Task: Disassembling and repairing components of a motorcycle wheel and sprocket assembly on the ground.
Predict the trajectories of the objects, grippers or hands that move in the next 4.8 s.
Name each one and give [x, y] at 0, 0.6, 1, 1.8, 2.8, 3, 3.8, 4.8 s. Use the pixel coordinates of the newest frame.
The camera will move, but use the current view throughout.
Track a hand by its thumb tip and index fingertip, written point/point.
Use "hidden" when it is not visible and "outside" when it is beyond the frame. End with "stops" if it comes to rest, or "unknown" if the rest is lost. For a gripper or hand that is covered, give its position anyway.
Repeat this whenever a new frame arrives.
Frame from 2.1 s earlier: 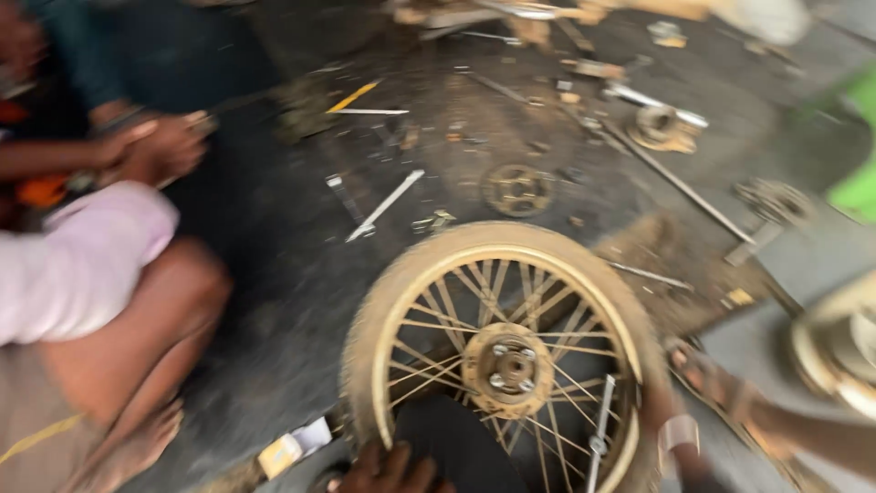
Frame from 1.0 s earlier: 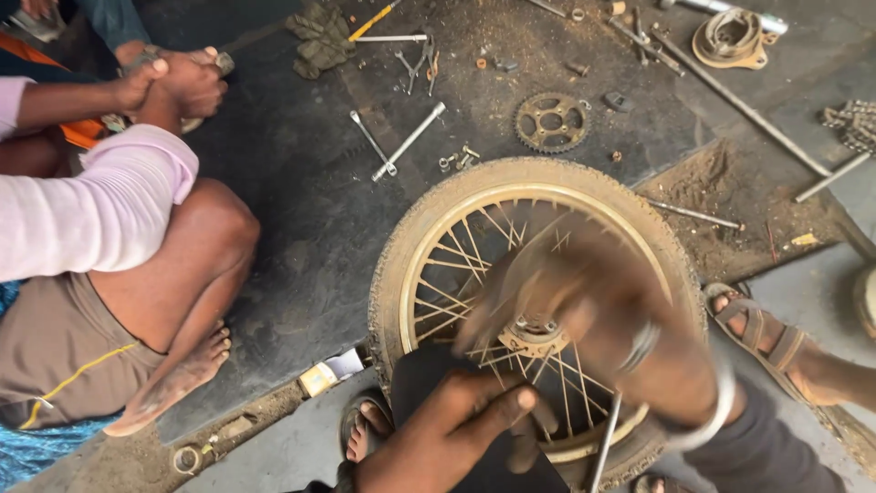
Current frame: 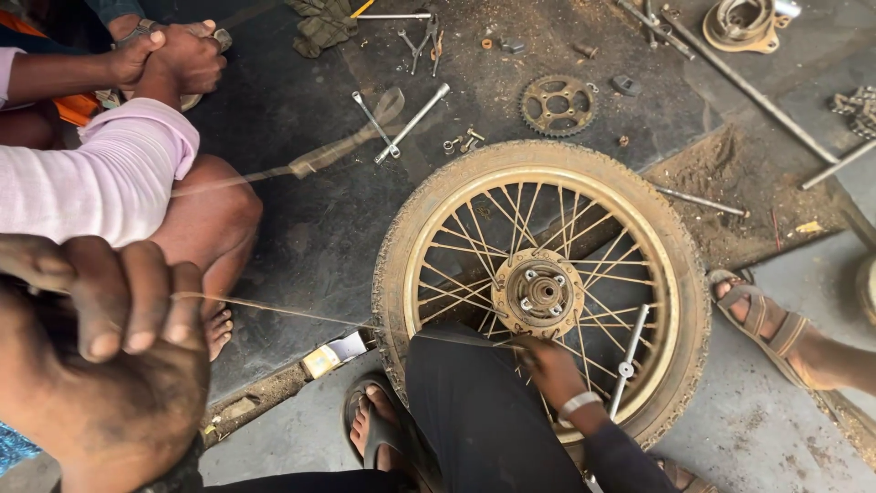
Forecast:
long thin cord: [281, 310] [357, 91] [470, 373] hidden hidden hidden hidden hidden
left hand: outside/[75, 312] [304, 216]/[360, 202] [504, 240]/[518, 263] [465, 304]/[482, 277] [488, 408]/[532, 317] [439, 353]/[466, 288] unknown
right hand: [522, 356]/[513, 337] [697, 278]/[651, 267] [559, 223]/[550, 148] [493, 353]/[474, 349] [636, 414]/[626, 404] [640, 475]/[646, 454] [667, 391]/[703, 348] [769, 152]/[768, 132]

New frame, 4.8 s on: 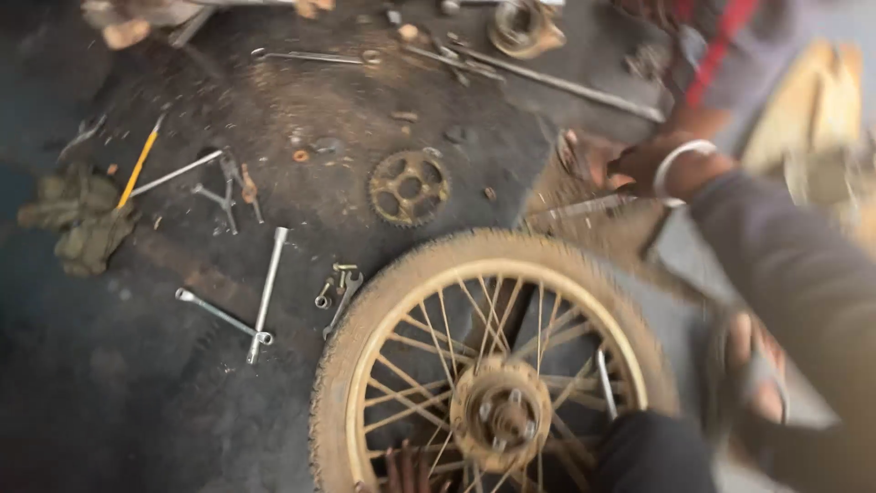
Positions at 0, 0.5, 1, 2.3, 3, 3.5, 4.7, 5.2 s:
spoked motorcycle wheel with tyre: hidden hidden [471, 401] [518, 453] [512, 490] [542, 457] outside outside
right hand: [622, 201]/[608, 180] [523, 233]/[506, 228] [575, 150]/[553, 143] [592, 293]/[576, 291] [601, 326]/[555, 322] [606, 329]/[581, 330] [580, 15]/outside unknown

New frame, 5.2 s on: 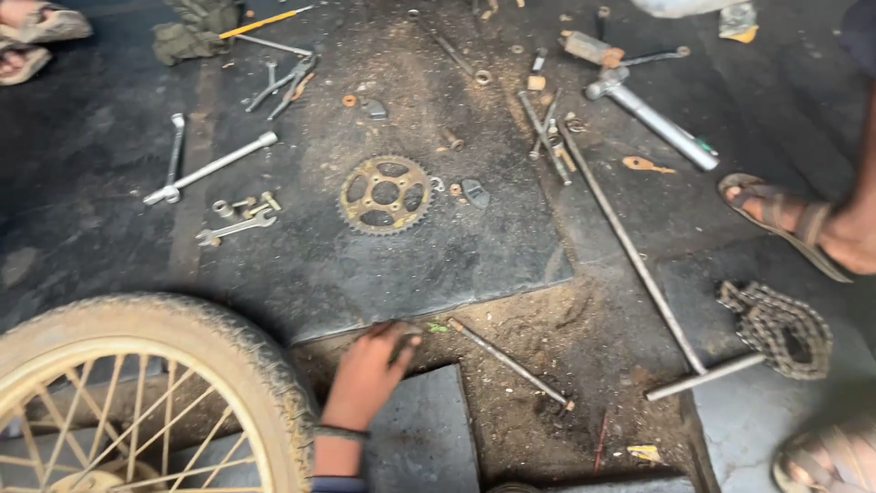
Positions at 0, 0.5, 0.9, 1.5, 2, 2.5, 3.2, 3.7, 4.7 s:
round drum brake plate with shoes and lever: hidden hidden [385, 373] [419, 296] [417, 298] [432, 282] [434, 280] [432, 278] [438, 290]
left hand: [413, 347]/[411, 328] [425, 343]/[494, 328] [352, 392]/[347, 355] [380, 320]/[355, 300] [402, 341]/[405, 250] [425, 334]/[418, 245] [425, 326]/[399, 249] [429, 328]/[398, 251] [419, 263]/[402, 255]

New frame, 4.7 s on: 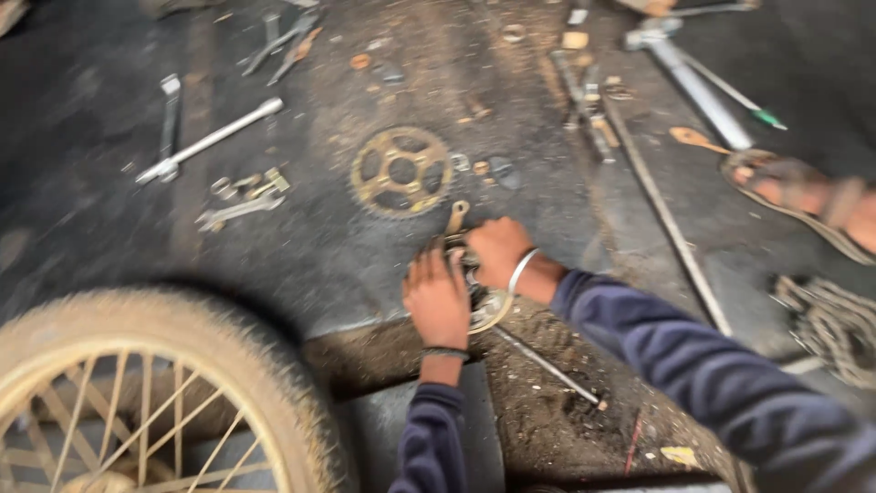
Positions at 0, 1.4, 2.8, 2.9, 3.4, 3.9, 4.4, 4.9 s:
round drum brake plate with shoes and lever: [474, 283] [476, 325] [473, 347] [471, 350] [455, 352] [455, 352] [444, 354] [440, 362]
left hand: [455, 252]/[436, 239] [448, 296]/[443, 286] [488, 318]/[454, 300] [487, 315]/[455, 298] [433, 298]/[425, 287] [427, 296]/[420, 286] [413, 352]/[404, 324] [452, 313]/[441, 273]
right hand: [482, 271]/[476, 248] [481, 339]/[506, 293] [500, 358]/[489, 318] [498, 363]/[490, 313] [461, 384]/[486, 331] [429, 397]/[474, 328] [454, 388]/[464, 324] [469, 372]/[456, 324]

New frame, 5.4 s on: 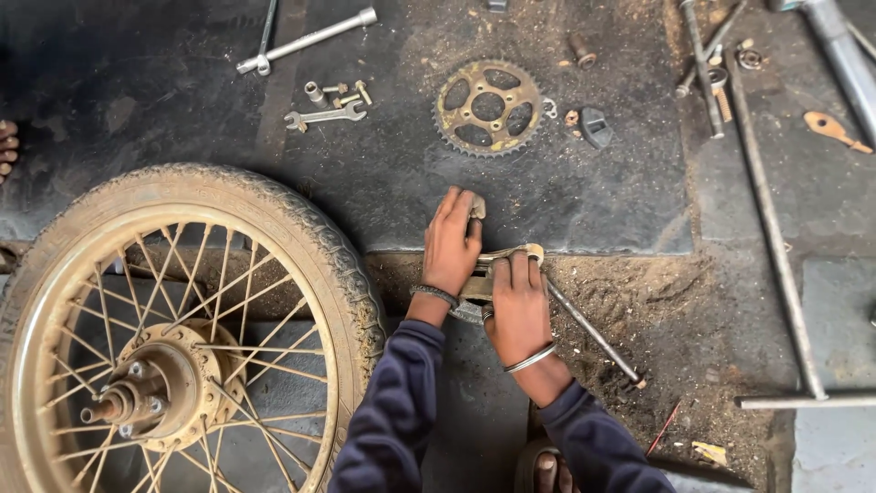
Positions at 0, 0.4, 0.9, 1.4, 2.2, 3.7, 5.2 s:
round drum brake plate with shoes and lever: [486, 285] [483, 279] [468, 287] [503, 295] [530, 297] [571, 332] [521, 349]
left hand: [472, 222]/[472, 197] [460, 217]/[452, 191] [476, 326]/[451, 308] [490, 309]/[457, 293] [483, 293]/[483, 283] [552, 302]/[540, 288] [500, 320]/[469, 302]
right hand: [499, 310]/[500, 266] [501, 308]/[508, 252] [494, 291]/[467, 230] [513, 321]/[535, 273] [500, 332]/[515, 306] [517, 352]/[532, 331] [511, 406]/[516, 362]

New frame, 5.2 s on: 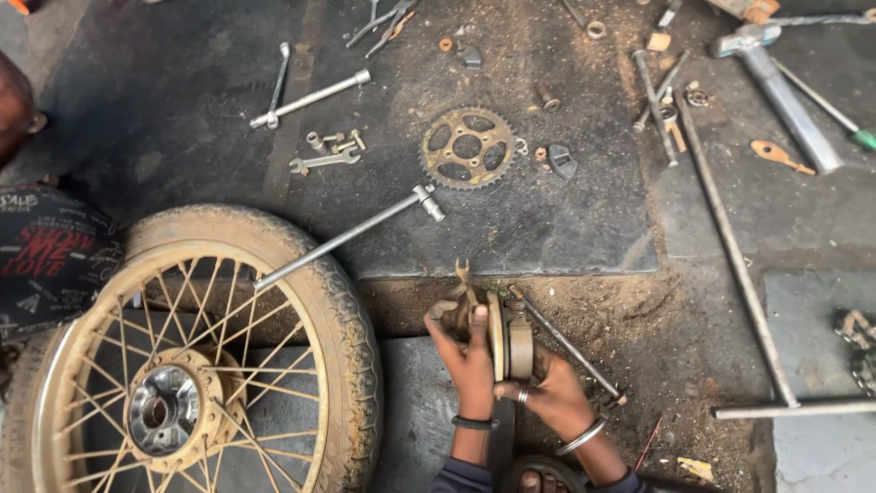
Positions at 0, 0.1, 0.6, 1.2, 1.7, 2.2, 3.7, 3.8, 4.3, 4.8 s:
round drum brake plate with shoes and lever: [504, 340] [501, 339] [523, 318] [458, 336] [465, 325] [476, 330] [491, 326] [490, 328] [498, 340] [522, 357]
left hand: [481, 310]/[454, 299] [478, 308]/[456, 302] [481, 324]/[471, 308] [411, 312]/[418, 312] [417, 307]/[424, 307] [427, 313]/[429, 323] [486, 317]/[437, 300] [485, 316]/[437, 297] [492, 336]/[474, 304] [517, 347]/[495, 323]
right hand: [498, 394]/[502, 357] [496, 391]/[502, 353] [516, 330]/[528, 325] [456, 337]/[460, 273] [461, 311]/[450, 273] [480, 307]/[496, 283] [504, 303]/[512, 270] [506, 310]/[514, 267] [515, 337]/[513, 284] [559, 349]/[525, 288]

